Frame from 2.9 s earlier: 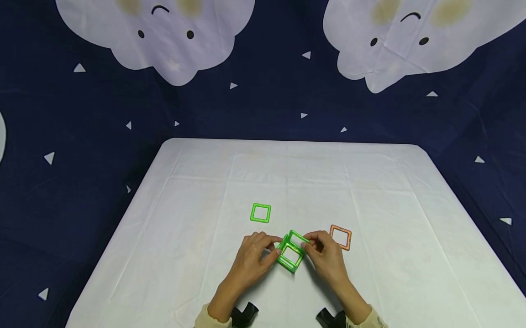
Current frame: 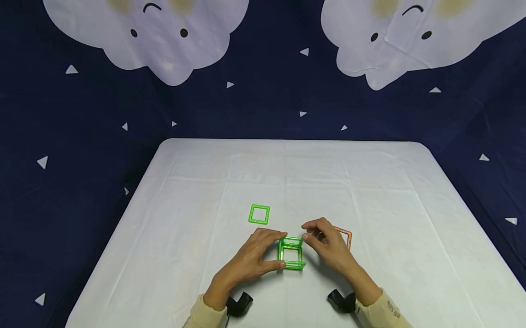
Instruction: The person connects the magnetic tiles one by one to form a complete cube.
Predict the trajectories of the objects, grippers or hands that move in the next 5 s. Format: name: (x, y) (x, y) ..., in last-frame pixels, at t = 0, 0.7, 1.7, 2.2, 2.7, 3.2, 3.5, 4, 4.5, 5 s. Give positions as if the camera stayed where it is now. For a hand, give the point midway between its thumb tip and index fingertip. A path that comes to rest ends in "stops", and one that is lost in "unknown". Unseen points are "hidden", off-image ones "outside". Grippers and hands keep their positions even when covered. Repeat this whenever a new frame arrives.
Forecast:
right hand: (304, 233) (286, 204) (265, 208) stops

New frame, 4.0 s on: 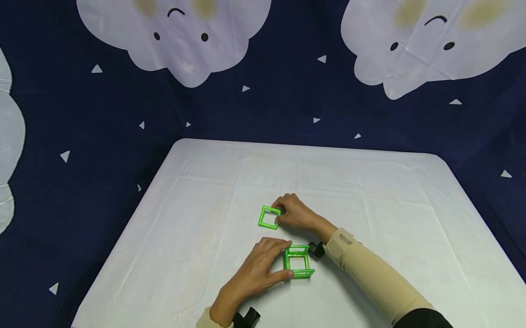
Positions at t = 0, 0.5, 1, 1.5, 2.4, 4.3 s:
green square magnetic tile: (270, 218) (269, 218) (269, 217) (276, 207) (293, 206) (323, 232)
right hand: (275, 216) (274, 215) (274, 214) (283, 207) (300, 204) (331, 233)

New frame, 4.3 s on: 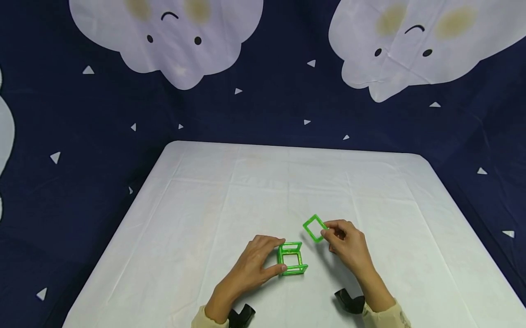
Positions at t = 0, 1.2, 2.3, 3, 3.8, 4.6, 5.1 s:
green square magnetic tile: (316, 229) (313, 251) (309, 255) (308, 255) stops
right hand: (323, 229) (321, 253) (314, 256) (312, 257) (310, 257) (327, 251) (338, 249)

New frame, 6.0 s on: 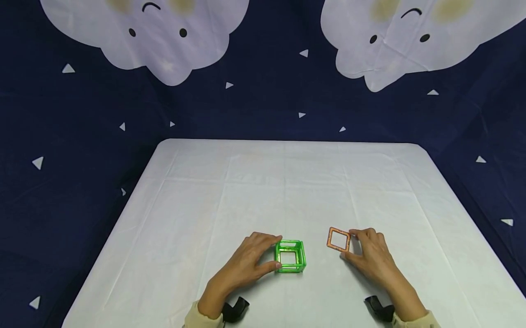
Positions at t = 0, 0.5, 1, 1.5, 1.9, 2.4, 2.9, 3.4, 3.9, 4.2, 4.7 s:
orange square magnetic tile: (339, 240) (339, 240) (339, 240) (339, 240) (339, 240) (338, 238) (337, 237) (335, 236) (328, 234) (325, 233) (319, 235)
right hand: (348, 243) (347, 242) (347, 241) (346, 243) (346, 244) (347, 243) (345, 242) (342, 242) (336, 239) (332, 239) (327, 240)

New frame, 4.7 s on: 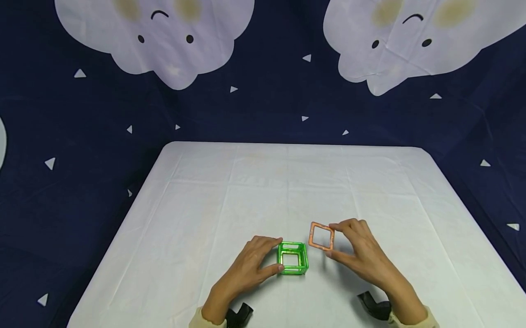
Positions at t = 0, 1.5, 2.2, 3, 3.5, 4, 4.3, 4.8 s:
orange square magnetic tile: (321, 236) (300, 247) (294, 250) (292, 252) stops
right hand: (329, 241) (307, 251) (302, 254) stops

